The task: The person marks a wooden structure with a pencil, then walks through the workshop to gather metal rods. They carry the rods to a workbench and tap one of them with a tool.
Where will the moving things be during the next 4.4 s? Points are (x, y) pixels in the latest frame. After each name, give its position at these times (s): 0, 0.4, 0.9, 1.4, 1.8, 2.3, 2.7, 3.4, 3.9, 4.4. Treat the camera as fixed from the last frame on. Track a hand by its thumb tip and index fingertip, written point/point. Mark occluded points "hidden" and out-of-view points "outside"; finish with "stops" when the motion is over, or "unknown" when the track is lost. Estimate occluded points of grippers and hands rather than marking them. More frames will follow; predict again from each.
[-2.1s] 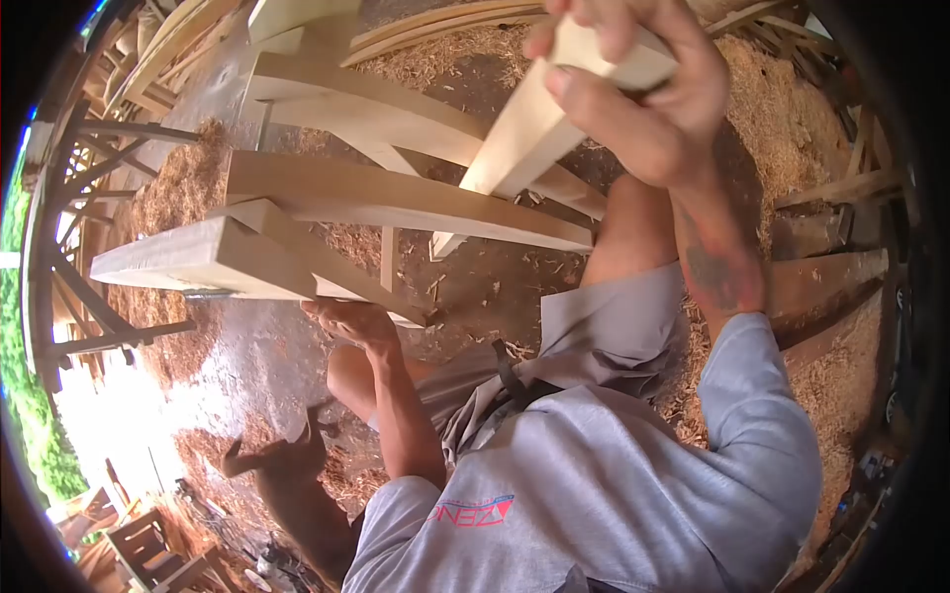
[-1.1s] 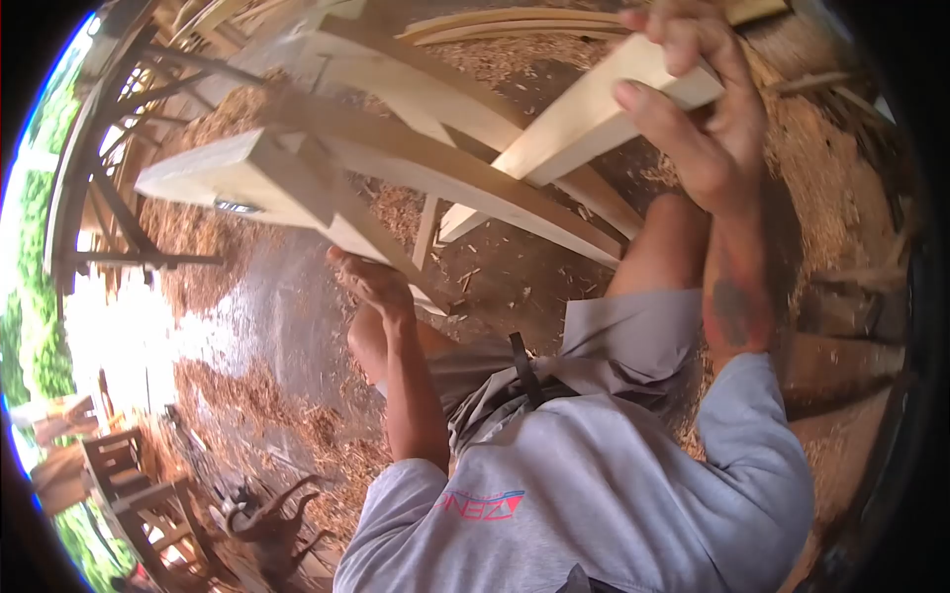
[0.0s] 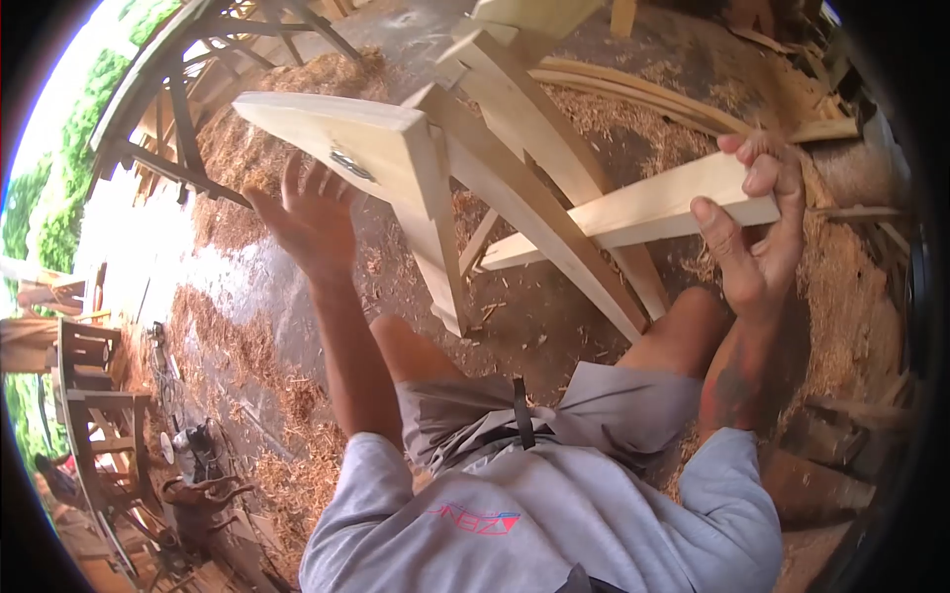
pale wooden folding frame: (497, 193) (508, 181) (512, 183) (503, 186) (507, 175) (503, 171) (508, 176) (517, 180) (494, 183) (470, 203)
right hand: (707, 203)/(745, 173) (706, 200)/(744, 181) (710, 197)/(746, 182) (712, 197)/(745, 184) (718, 200)/(750, 183) (713, 202)/(744, 182) (714, 204)/(745, 187) (712, 203)/(742, 191) (715, 193)/(746, 181) (719, 162)/(752, 148)

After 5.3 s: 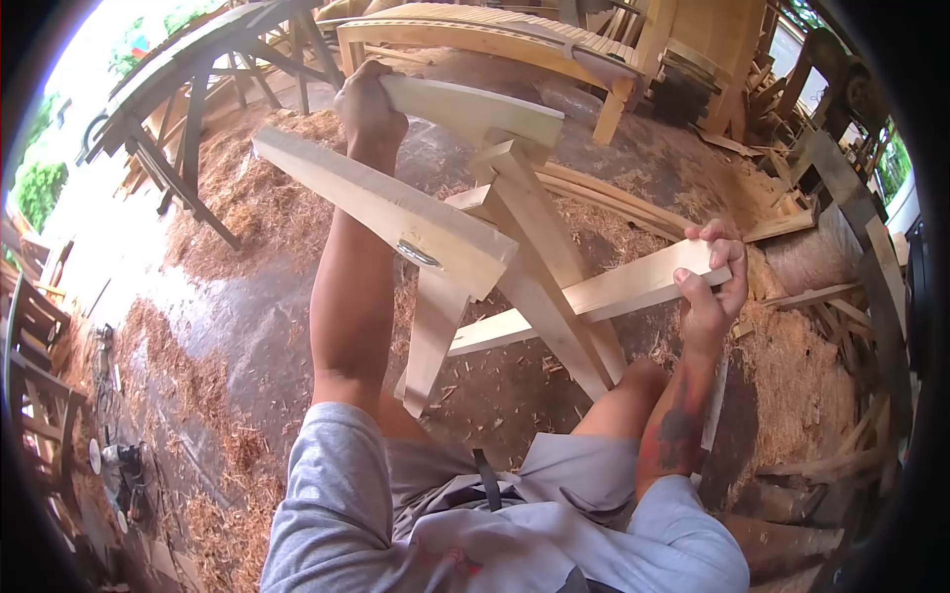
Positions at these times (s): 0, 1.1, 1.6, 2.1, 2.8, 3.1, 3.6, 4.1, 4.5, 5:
pale wooden folding frame: (512, 259) (519, 272) (494, 281) (477, 273) (507, 259) (507, 252) (519, 254) (575, 264) (500, 265) (618, 312)
left hand: (379, 61)/(388, 61) (375, 65)/(392, 72) (230, 151)/(276, 105) (282, 161)/(278, 151) (371, 62)/(371, 68) (368, 70)/(370, 67) (366, 52)/(380, 56) (400, 82)/(433, 96) (400, 317)/(430, 327) (544, 395)/(553, 412)
right hand: (687, 271)/(713, 260) (686, 270)/(712, 261) (686, 268)/(712, 251) (691, 271)/(718, 252) (687, 269)/(715, 257) (686, 272)/(714, 260) (682, 271)/(705, 261) (682, 275)/(705, 261) (688, 272)/(707, 252) (775, 294)/(792, 264)

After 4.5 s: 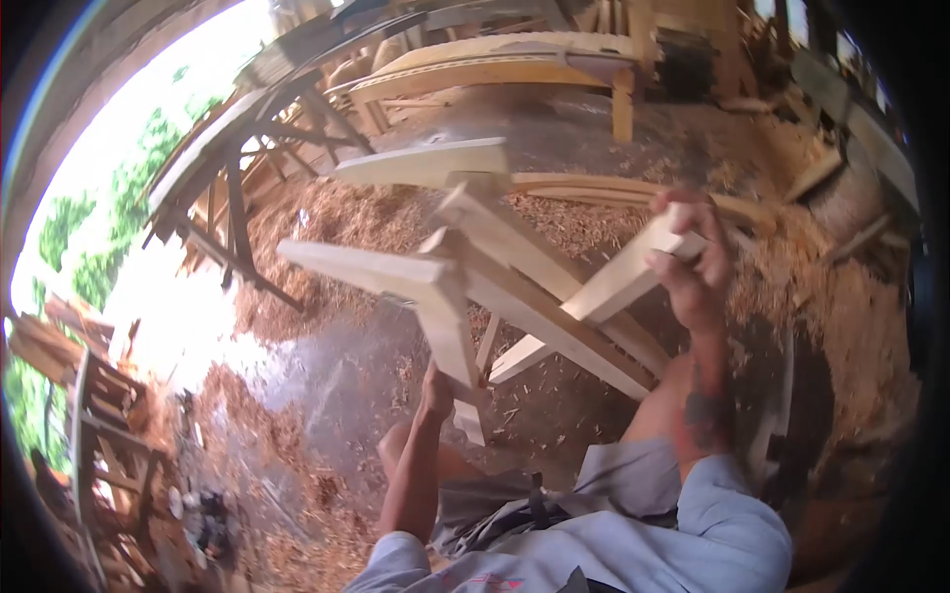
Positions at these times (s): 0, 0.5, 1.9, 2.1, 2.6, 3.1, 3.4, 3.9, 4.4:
pale wooden folding frame: (497, 289) (631, 310) (533, 337) (524, 339) (521, 339) (520, 336) (528, 334) (531, 339) (539, 341)
left hand: (434, 350)/(466, 356) (567, 403)/(587, 420) (358, 242)/(366, 219) (346, 243)/(351, 219) (337, 237)/(337, 232) (302, 226)/(314, 188) (302, 209)/(306, 188) (243, 335)/(281, 284) (272, 384)/(282, 382)
right hand: (661, 254)/(675, 227) (790, 248)/(801, 208) (757, 256)/(770, 213) (746, 253)/(761, 217) (745, 254)/(760, 211) (734, 253)/(748, 210) (721, 255)/(738, 212) (710, 254)/(728, 206) (703, 250)/(724, 210)

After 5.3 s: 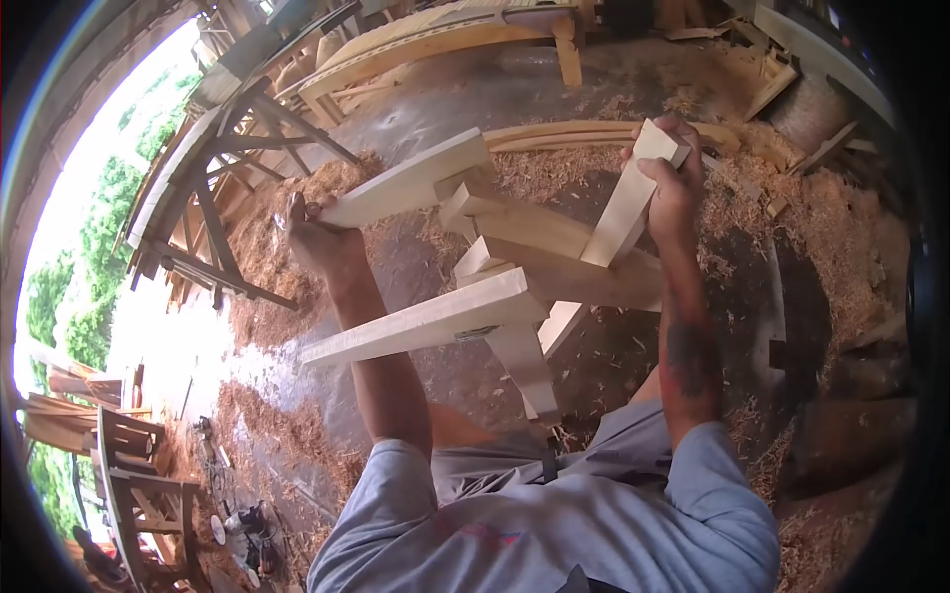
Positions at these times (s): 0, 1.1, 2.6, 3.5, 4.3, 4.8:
pale wooden folding frame: (512, 259) (519, 280) (581, 260) (584, 262) (501, 275) (504, 276)
left hand: (294, 198)/(301, 195) (287, 193)/(294, 174) (510, 349)/(527, 351) (521, 358)/(533, 364) (528, 365)/(530, 366) (515, 354)/(523, 361)
right hand: (647, 158)/(656, 118) (643, 171)/(656, 138) (654, 162)/(660, 138) (660, 159)/(673, 115) (645, 164)/(661, 126) (648, 170)/(669, 131)

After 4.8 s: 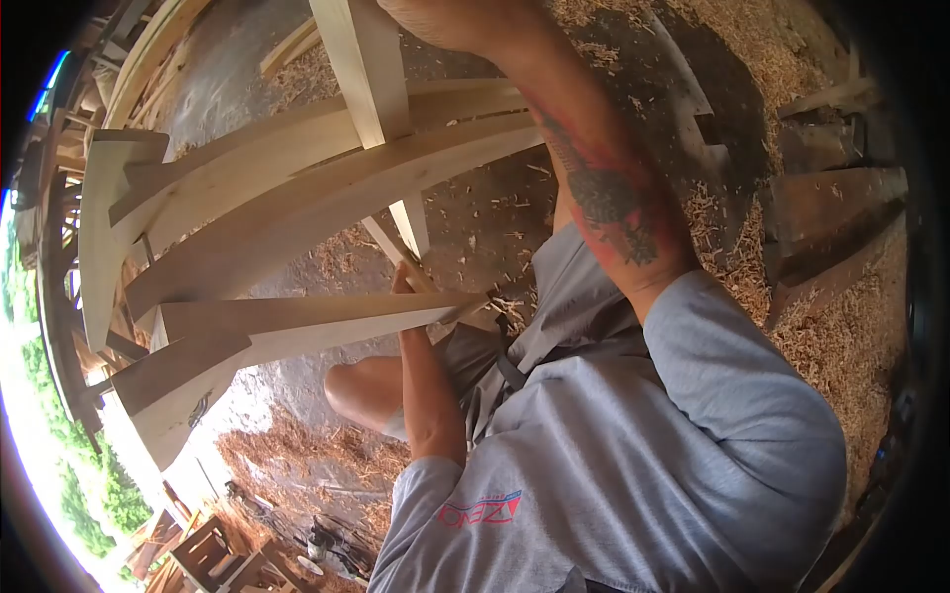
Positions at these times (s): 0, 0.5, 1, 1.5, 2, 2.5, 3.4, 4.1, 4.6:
pale wooden folding frame: (297, 215) (294, 215) (294, 213) (299, 219) (299, 207) (292, 223) (312, 195) stops

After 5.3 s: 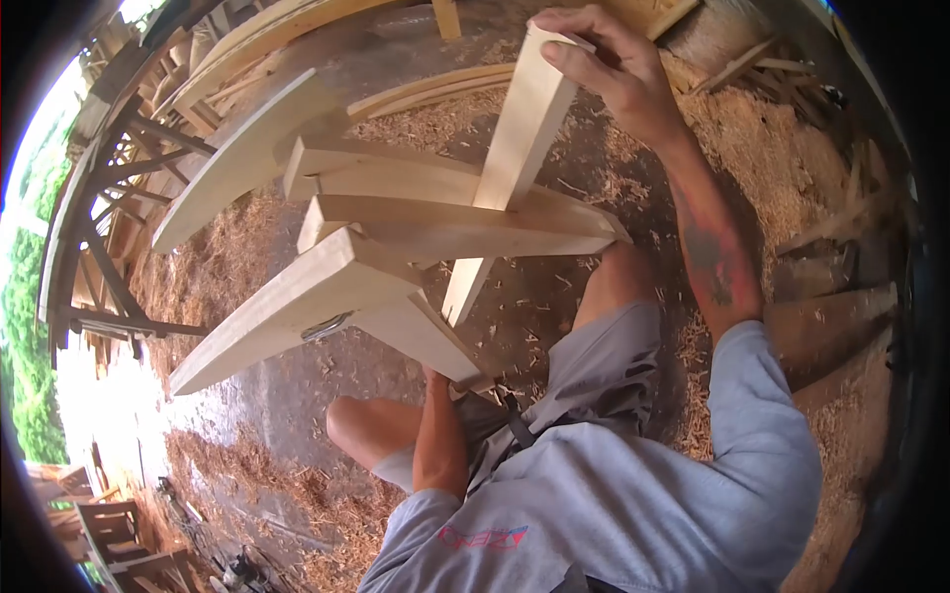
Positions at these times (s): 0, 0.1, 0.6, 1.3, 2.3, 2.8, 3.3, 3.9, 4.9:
pale wooden folding frame: (393, 230) (388, 234) (410, 193) (395, 186) (406, 184) (377, 194) (398, 195) (419, 180) (413, 182)
yellow pencil: hidden hidden hidden hidden hidden hidden hidden (719, 20) outside
left hand: (441, 332)/(443, 325) (442, 330)/(445, 324) (420, 310)/(430, 307) (434, 304)/(439, 299) (441, 311)/(442, 313) (436, 326)/(436, 321) (433, 328)/(437, 327) (368, 292)/(364, 285) (266, 231)/(276, 192)
right hand: (553, 53)/(547, 21) (560, 53)/(553, 35) (553, 32)/(546, 21) (546, 29)/(540, 16) (567, 62)/(559, 13) (793, 118)/(785, 78) unknown

